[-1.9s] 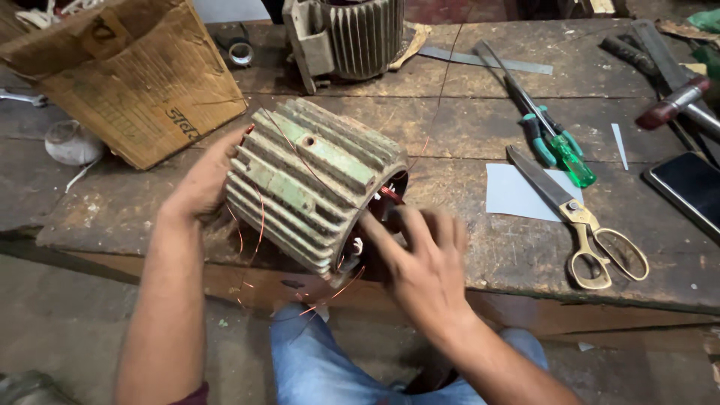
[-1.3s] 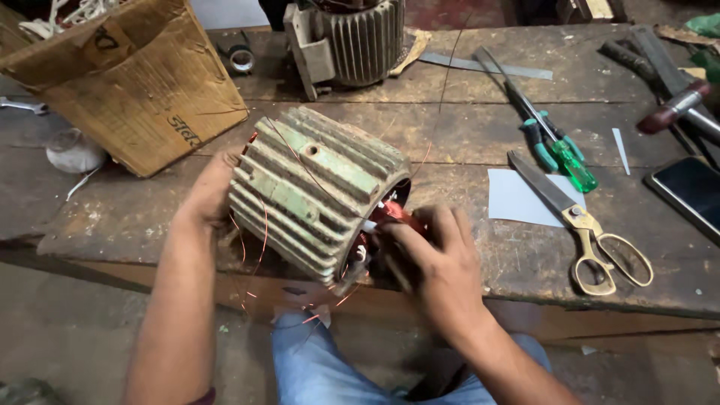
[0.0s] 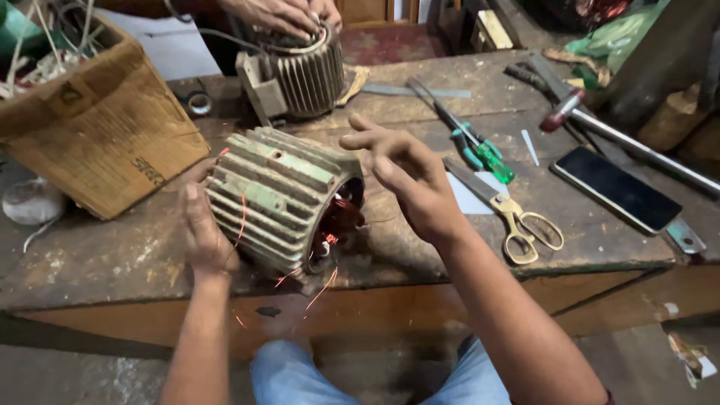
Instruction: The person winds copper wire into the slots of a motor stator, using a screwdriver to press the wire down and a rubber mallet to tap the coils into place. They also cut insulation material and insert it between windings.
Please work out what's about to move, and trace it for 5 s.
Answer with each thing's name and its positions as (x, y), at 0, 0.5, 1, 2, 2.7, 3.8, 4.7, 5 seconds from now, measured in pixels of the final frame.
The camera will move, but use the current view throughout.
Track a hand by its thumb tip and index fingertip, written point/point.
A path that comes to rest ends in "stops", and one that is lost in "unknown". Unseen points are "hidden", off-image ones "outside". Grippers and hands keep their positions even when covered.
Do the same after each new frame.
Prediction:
green ribbed motor stator with copper coils: (283, 200) (345, 135) (292, 234) (371, 203) (346, 196) (344, 197) (342, 197) (335, 197)
left hand: (183, 191)/(212, 165) (335, 52)/(321, 77) (298, 134)/(284, 146) (410, 130)/(398, 141) (284, 114)/(298, 100) (310, 124)/(324, 133) (323, 163)/(336, 136) (319, 157)/(328, 137)
right hand: (373, 161)/(367, 158) (408, 104)/(393, 91) (359, 259)/(369, 217) (466, 199)/(475, 177) (522, 269)/(554, 264) (417, 270)/(391, 244) (406, 240)/(404, 229) (395, 261)/(396, 239)

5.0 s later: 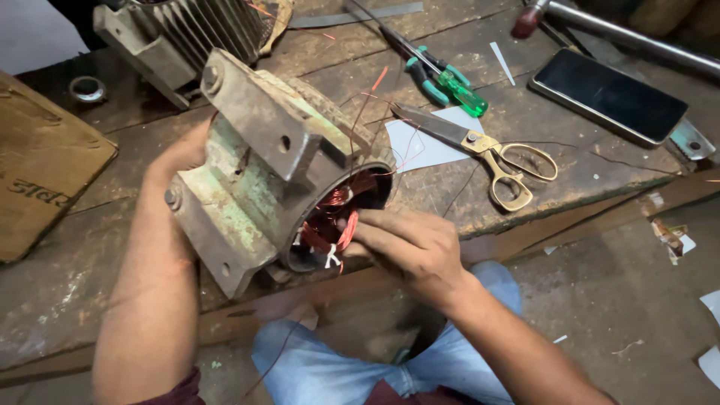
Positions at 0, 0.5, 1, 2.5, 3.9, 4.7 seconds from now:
left hand: (249, 129)/(257, 99) (237, 111)/(252, 106) (231, 97)/(255, 103) (243, 137)/(254, 93) (239, 102)/(257, 97) (222, 133)/(247, 109)
right hand: (355, 251)/(349, 227) (360, 253)/(339, 226) (365, 250)/(349, 225) (358, 259)/(339, 232) (367, 235)/(356, 211) (457, 86)/(468, 78)

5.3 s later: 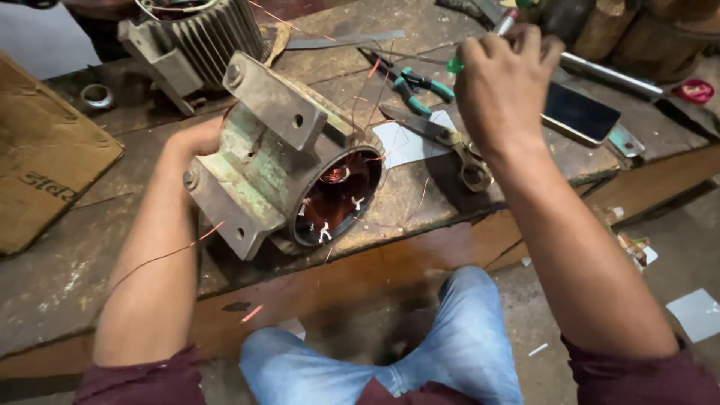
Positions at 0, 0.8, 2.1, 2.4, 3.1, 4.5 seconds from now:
green ribbed motor stator with copper coils: (287, 163) (294, 155) (302, 155) (301, 154) stops
long green-handled screwdriver: (452, 65) (584, 126) (362, 259) (418, 308) (336, 226) (475, 332)
left hand: (270, 133)/(281, 121) (236, 123)/(260, 112) (272, 129)/(284, 130) (272, 130)/(284, 126) (248, 113)/(266, 110) (258, 123)/(267, 95)
right hand: (473, 66)/(469, 59) (598, 144)/(643, 121) (446, 353)/(456, 341) (439, 379)/(464, 384) (458, 316)/(447, 302) (620, 371)/(597, 366)

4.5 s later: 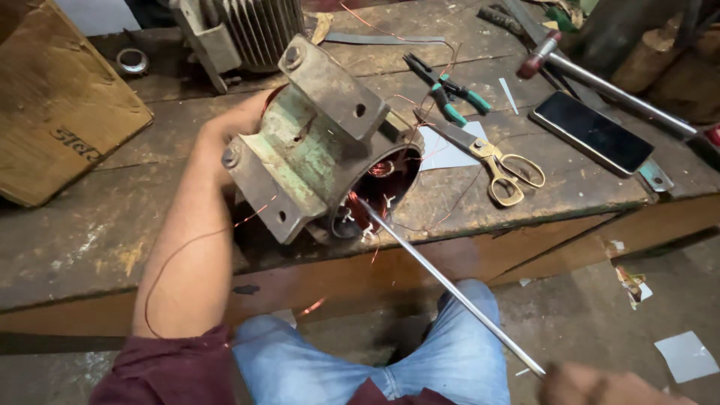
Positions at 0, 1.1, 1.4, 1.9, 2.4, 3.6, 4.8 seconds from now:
long green-handled screwdriver: (506, 343) (459, 243) (459, 283) (439, 239) (465, 295) (497, 312) (480, 247)
left hand: (292, 109)/(303, 83) (294, 125)/(305, 118) (295, 115)/(307, 113) (296, 109)/(311, 105) (288, 99)/(303, 107) (291, 102)/(304, 107) (298, 100)/(314, 92)
right hand: (650, 400)/(623, 392) (532, 312)/(493, 286) (577, 398)/(533, 355) (581, 342)/(515, 300) (516, 380)/(536, 371) (618, 354)/(606, 366) (576, 339)/(561, 342)

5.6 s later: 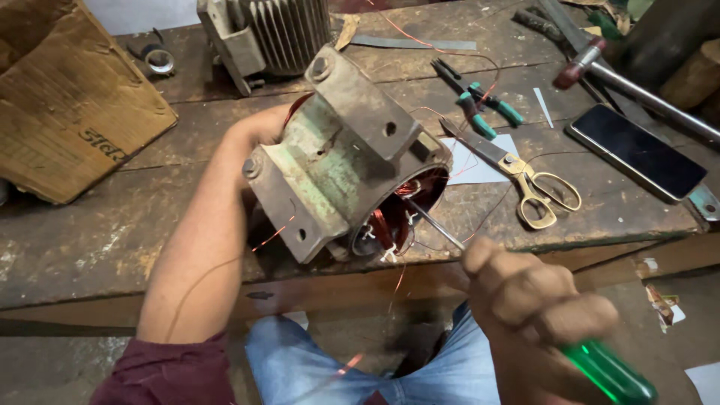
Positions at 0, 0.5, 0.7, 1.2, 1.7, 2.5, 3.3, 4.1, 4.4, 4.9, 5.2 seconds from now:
long green-handled screwdriver: (472, 256) (465, 281) (495, 325) (496, 341) (447, 282) (474, 261) (638, 243) (536, 134) stops
left hand: (320, 124)/(333, 118) (318, 107)/(334, 109) (319, 113)/(336, 110) (320, 119)/(334, 97) (319, 111)/(332, 108) (324, 132)/(339, 120) (309, 123)/(316, 95) (309, 110)/(325, 102) (319, 107)/(334, 102) (308, 99)/(326, 113) (304, 110)/(322, 117)
right hand: (623, 371)/(545, 324) (544, 397)/(553, 389) (612, 367)/(609, 380) outside (494, 404)/(503, 376) (543, 365)/(541, 339) outside/(661, 255) (422, 230)/(393, 207) (425, 254)/(402, 214) (424, 243)/(398, 212) (408, 239)/(402, 213)

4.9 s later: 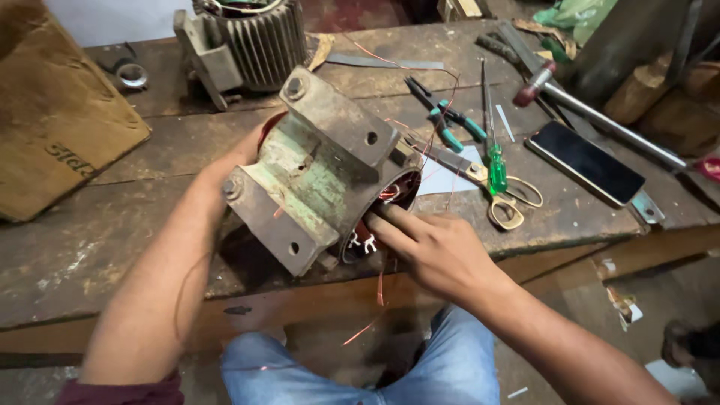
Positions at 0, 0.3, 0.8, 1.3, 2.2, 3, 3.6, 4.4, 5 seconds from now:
brass-handled scissors: (478, 174) (478, 174) (481, 176) (530, 235) (497, 383) (482, 351) (528, 297) (484, 176) (484, 176)
white insulation sheet: (446, 173) (446, 173) (446, 173) (456, 171) (561, 313) (556, 270) (535, 224) (452, 160) (452, 160)
left hand: (285, 114)/(303, 127) (281, 124)/(299, 132) outside (497, 238)/(457, 168) (534, 303)/(517, 249) (492, 262)/(482, 249) (509, 215)/(491, 208) (372, 362)/(382, 366) (376, 353)/(377, 344)
right hand: (400, 251)/(375, 222) (385, 248)/(378, 222) (503, 217)/(512, 206) (564, 285)/(562, 274) outside (463, 396)/(472, 403) (516, 363)/(519, 351) (401, 355)/(393, 343) (397, 357)/(404, 346)

